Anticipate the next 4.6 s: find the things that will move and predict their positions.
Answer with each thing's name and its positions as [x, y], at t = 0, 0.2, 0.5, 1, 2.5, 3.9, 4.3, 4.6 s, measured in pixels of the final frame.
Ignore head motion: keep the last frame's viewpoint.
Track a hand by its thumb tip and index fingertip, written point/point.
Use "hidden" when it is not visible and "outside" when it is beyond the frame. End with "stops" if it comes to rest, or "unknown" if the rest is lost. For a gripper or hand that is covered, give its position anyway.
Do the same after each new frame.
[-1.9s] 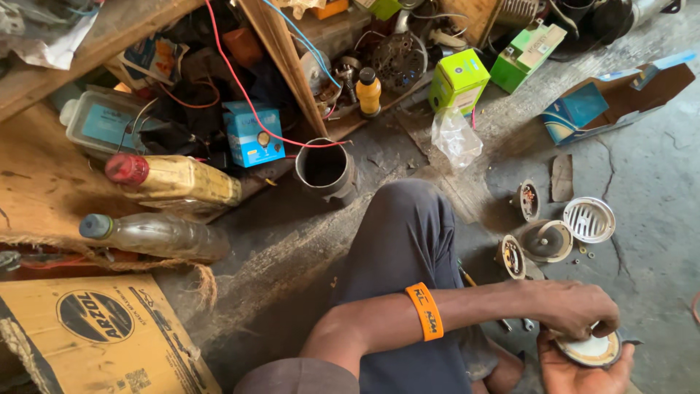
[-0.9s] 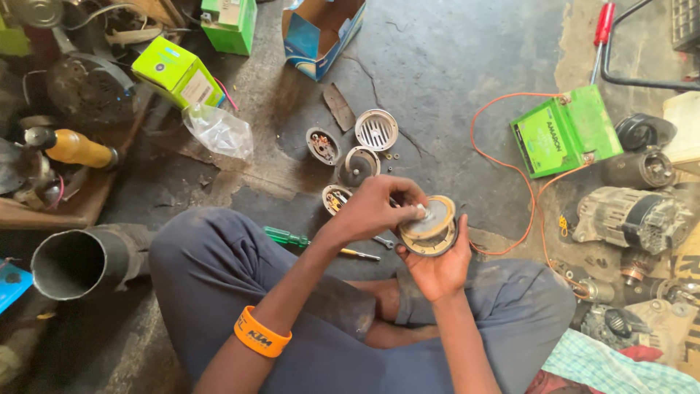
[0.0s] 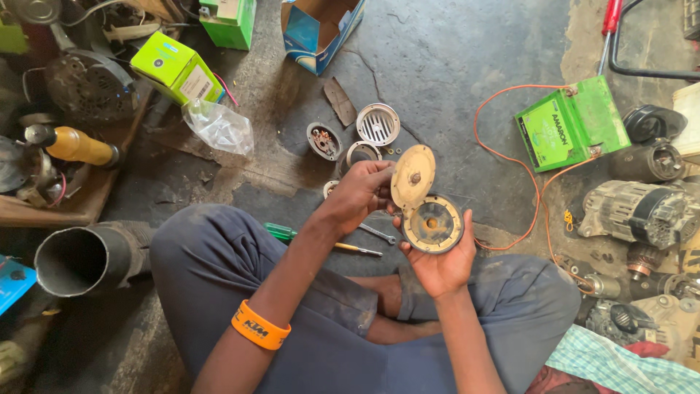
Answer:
black horn body with tan ring: [432, 223] [432, 223] [434, 224] [528, 226] [527, 224] [512, 219] [504, 216] [502, 215]
metal diaphragm disc with tan rim: [413, 177] [414, 177] [414, 174] [426, 168] [455, 181] [444, 180] [450, 174] [456, 168]
left hand: [399, 168]/[408, 183] [399, 168]/[407, 183] [399, 165]/[407, 177] [417, 167]/[414, 161] [442, 197]/[462, 144] [432, 169]/[425, 161] [483, 183]/[480, 177] [494, 203]/[493, 177]
right hand: [472, 211]/[427, 198] [472, 211]/[426, 199] [474, 212]/[427, 199] [563, 229]/[529, 196] [564, 229]/[532, 199] [548, 221]/[514, 194] [547, 217]/[511, 193] [542, 215]/[506, 192]

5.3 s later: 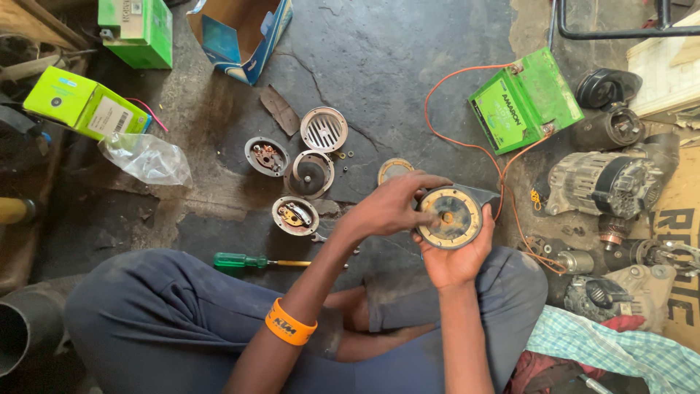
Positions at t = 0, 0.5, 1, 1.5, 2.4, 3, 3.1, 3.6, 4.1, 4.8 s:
black horn body with tan ring: [448, 218] [442, 216] [445, 215] [441, 217] [439, 219] [429, 221] [429, 221] [439, 213] [449, 212] [434, 213]
left hand: [436, 224]/[447, 182] [446, 215]/[438, 190] [454, 228]/[438, 191] [434, 211]/[438, 191] [425, 229]/[435, 192] [418, 217]/[426, 199] [415, 205]/[423, 187] [352, 227]/[423, 269] [429, 199]/[432, 201] [366, 212]/[359, 209]
right hand: [492, 208]/[448, 190] [482, 207]/[445, 194] [482, 208]/[443, 192] [480, 204]/[443, 194] [475, 206]/[439, 197] [467, 205]/[423, 197] [469, 205]/[424, 196] [469, 209]/[416, 202] [489, 208]/[452, 191] [482, 205]/[435, 194]

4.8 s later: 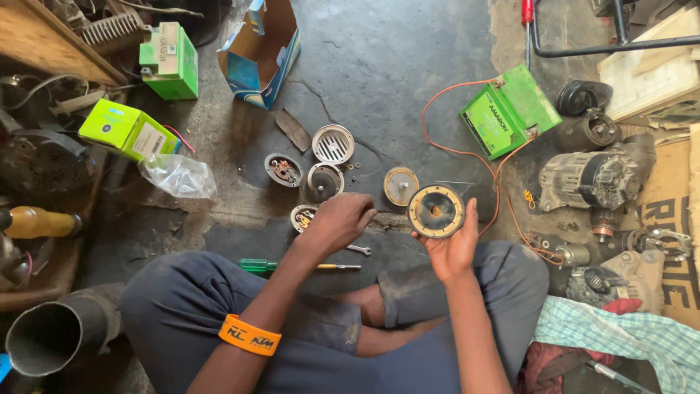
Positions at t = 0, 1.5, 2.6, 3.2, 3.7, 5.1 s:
black horn body with tan ring: [435, 211] [407, 217] [411, 220] [401, 219] [398, 222] [400, 211]
left hand: [375, 211]/[369, 210] [394, 196]/[387, 216] [400, 217]/[383, 227] [413, 239]/[377, 215] [408, 217]/[383, 221] [399, 231]/[393, 227]
right hand: [476, 201]/[435, 194] [442, 205]/[406, 200] [445, 207]/[407, 204] [433, 210]/[398, 207] [425, 211]/[392, 210] [428, 210]/[401, 199]

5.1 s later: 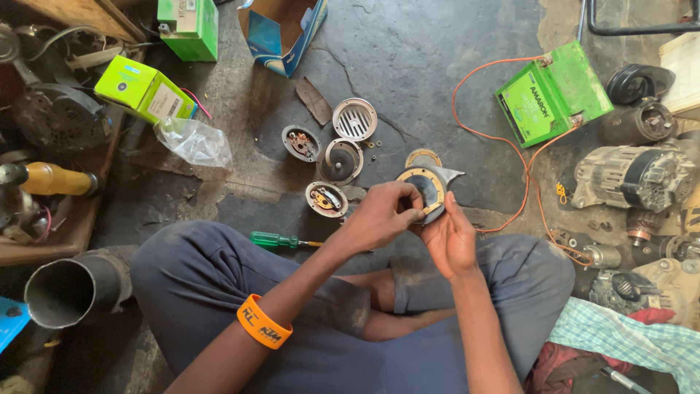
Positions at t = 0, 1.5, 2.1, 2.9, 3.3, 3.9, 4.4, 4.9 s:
black horn body with tan ring: [422, 194] [478, 173] [488, 171] [490, 183] stops
metal diaphragm disc with tan rim: [423, 162] [423, 162] [423, 162] [422, 179] [427, 184] [428, 185] [421, 183] [419, 184]
left hand: [418, 215]/[413, 210] [398, 165]/[373, 132] [376, 142]/[363, 120] [351, 124]/[343, 108] [343, 120]/[335, 104] [348, 124]/[340, 109] [355, 128]/[348, 112] [361, 132]/[354, 116]
right hand: [452, 194]/[423, 181] [500, 160]/[487, 165] [473, 161]/[485, 152] [409, 196]/[424, 159] [439, 174]/[435, 159] [430, 170]/[428, 161] [419, 172]/[420, 160] [414, 173]/[417, 164]

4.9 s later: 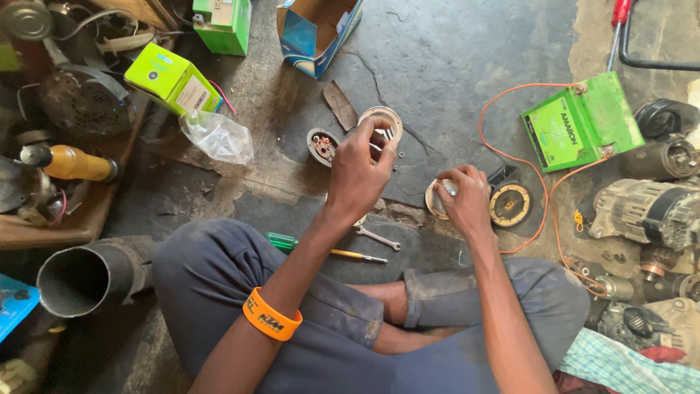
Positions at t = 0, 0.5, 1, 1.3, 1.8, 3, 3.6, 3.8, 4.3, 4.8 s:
metal diaphragm disc with tan rim: [442, 198] [456, 195] stops
metal diaphragm with dark centre plate: [377, 169] [377, 169] [377, 169] [377, 169] [396, 168] [438, 181] [428, 173] [426, 171] [425, 164] [428, 164]
left hand: [395, 143]/[389, 127] [388, 140]/[383, 125] [358, 148]/[356, 141] [358, 153]/[358, 149] [378, 158]/[376, 149] [404, 169]/[409, 152] [400, 153]/[405, 145] [398, 150]/[403, 144] [390, 139]/[404, 142] [404, 142]/[415, 149]
right hand: [437, 187]/[441, 178] [429, 182]/[430, 171] [418, 177]/[420, 171] [419, 181]/[420, 170] [415, 201]/[414, 192] [446, 172]/[434, 167] [437, 173]/[439, 175] [441, 170]/[439, 176] [438, 171]/[435, 165] [437, 170]/[433, 163]

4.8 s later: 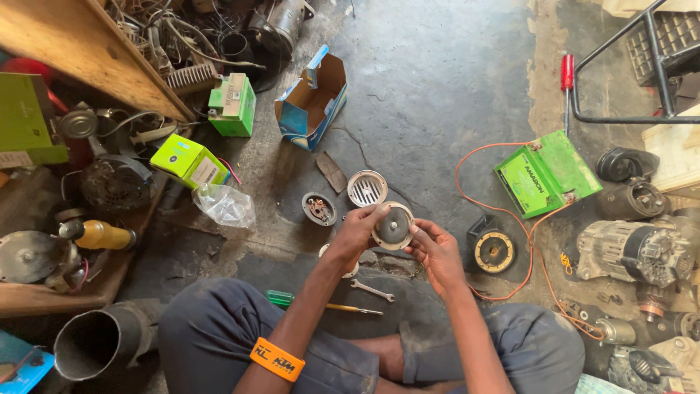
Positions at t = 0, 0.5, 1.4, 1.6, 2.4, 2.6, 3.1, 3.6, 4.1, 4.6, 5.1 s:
metal diaphragm with dark centre plate: [393, 225] [375, 210] [350, 198] [370, 211] [409, 233] [413, 234] [404, 228] [411, 229] [429, 243] [441, 236] [427, 250]
left hand: [382, 206]/[394, 212] [359, 196]/[370, 197] [325, 185]/[341, 184] [356, 197]/[368, 207] [402, 231]/[404, 226] [406, 233]/[407, 229] [404, 226]/[398, 228] [410, 223]/[402, 237] [420, 252]/[427, 223] [478, 320]/[467, 263] [414, 235]/[389, 197]
right hand: [417, 229]/[413, 223] [464, 216]/[463, 211] [466, 226]/[474, 207] [466, 221]/[464, 210] [419, 239]/[410, 232] [428, 235]/[413, 232] [585, 240]/[553, 197] [457, 229]/[424, 230] [456, 223]/[413, 224] [474, 220]/[428, 210] [452, 232]/[420, 234]

